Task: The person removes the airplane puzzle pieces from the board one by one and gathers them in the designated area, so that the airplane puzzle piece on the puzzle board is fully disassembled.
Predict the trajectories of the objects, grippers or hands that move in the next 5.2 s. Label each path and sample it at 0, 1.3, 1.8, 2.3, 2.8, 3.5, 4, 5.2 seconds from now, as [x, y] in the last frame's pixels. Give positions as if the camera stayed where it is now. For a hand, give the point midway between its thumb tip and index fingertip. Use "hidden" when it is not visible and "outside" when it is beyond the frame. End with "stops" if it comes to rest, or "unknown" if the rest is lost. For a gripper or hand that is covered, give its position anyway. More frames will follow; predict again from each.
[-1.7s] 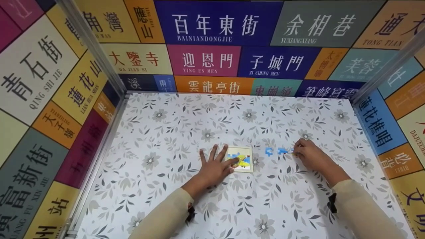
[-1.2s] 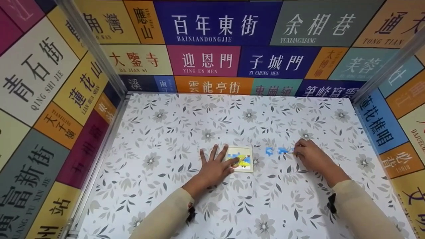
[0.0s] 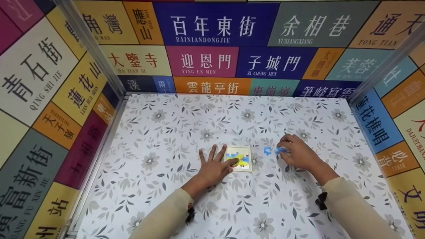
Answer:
right hand: [282, 148] [243, 154] [240, 153] [238, 153] [239, 152] [236, 154] stops

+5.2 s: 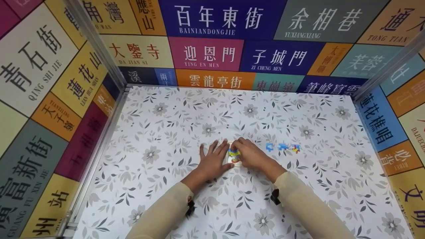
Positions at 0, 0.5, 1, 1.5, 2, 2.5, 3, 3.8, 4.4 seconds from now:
blue puzzle piece with yellow stripe: [234, 153] [234, 153] [233, 153] [240, 154] [259, 158] [272, 159] [271, 158] [271, 157] hidden
right hand: [240, 151] [239, 149] [238, 152] [242, 151] [263, 155] [276, 158] [275, 159] [276, 159] [262, 154]

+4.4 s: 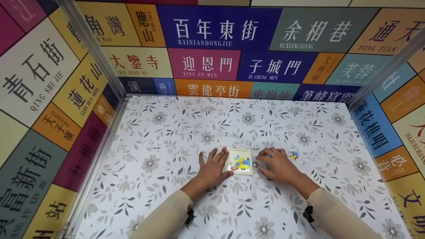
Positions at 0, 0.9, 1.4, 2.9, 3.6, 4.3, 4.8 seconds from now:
mostly yellow puzzle piece: [240, 160] [240, 160] [239, 161] [239, 162] [239, 161] [247, 163] [269, 168]
right hand: [260, 161] [243, 159] [242, 157] [244, 157] [242, 157] [251, 159] [270, 165]

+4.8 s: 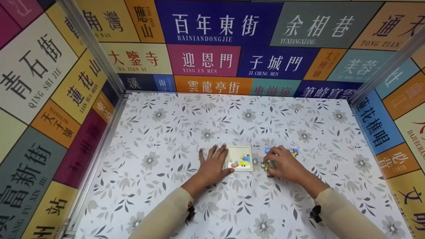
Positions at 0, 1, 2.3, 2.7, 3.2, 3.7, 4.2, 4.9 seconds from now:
mostly yellow puzzle piece: [269, 165] [287, 165] stops
right hand: [270, 162] [288, 163] [286, 163] [286, 164] [271, 154] [258, 155] [249, 157] [248, 156]

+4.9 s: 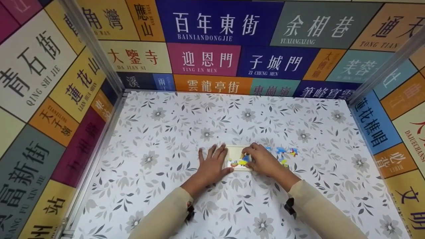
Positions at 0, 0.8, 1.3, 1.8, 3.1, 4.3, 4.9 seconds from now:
blue puzzle piece with orange detail: [246, 158] [247, 158] [247, 159] [246, 157] [246, 157] [277, 160] [292, 163]
right hand: [248, 156] [248, 156] [248, 156] [249, 154] [247, 155] [278, 160] [292, 162]

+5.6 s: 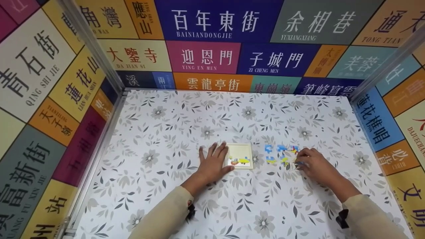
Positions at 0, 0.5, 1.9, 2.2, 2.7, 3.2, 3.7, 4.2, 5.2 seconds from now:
right hand: [300, 162] [300, 161] [296, 159] [281, 156] [260, 157] [245, 159] [239, 159] [236, 156] [235, 154]

